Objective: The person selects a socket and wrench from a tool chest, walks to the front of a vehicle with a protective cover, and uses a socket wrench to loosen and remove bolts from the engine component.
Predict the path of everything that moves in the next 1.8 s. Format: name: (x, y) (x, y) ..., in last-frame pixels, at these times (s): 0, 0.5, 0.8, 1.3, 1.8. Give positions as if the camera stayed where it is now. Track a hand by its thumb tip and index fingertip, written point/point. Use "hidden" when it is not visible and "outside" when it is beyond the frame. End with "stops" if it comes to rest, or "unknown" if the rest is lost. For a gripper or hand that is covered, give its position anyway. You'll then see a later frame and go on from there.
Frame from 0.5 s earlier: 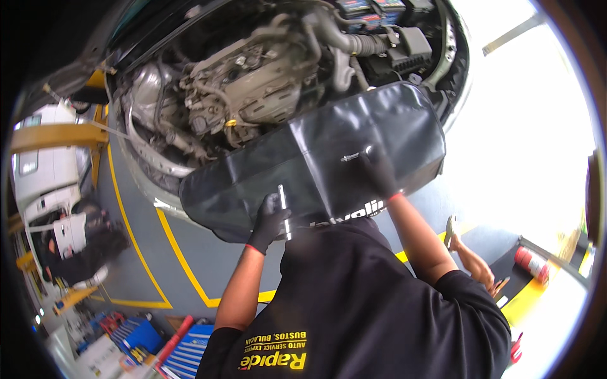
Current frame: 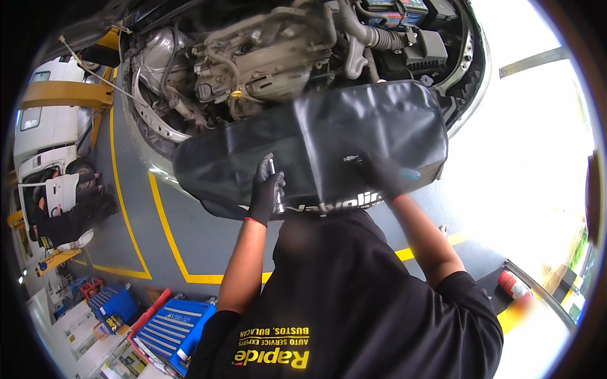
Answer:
long chrome socket extension bar: (275, 183) (291, 172) (292, 168) (310, 177) (283, 177)
ratchet wrench with blue handle: (389, 168) (379, 164) (376, 157) (347, 196) (317, 204)
left hand: (282, 174)/(272, 154) (297, 159)/(291, 143) (297, 153)/(292, 138) (297, 140)/(294, 130) (264, 151)/(254, 142)
right hand: (359, 162)/(364, 156) (352, 156)/(357, 149) (349, 161)/(350, 148) (326, 191)/(322, 176) (300, 205)/(290, 193)

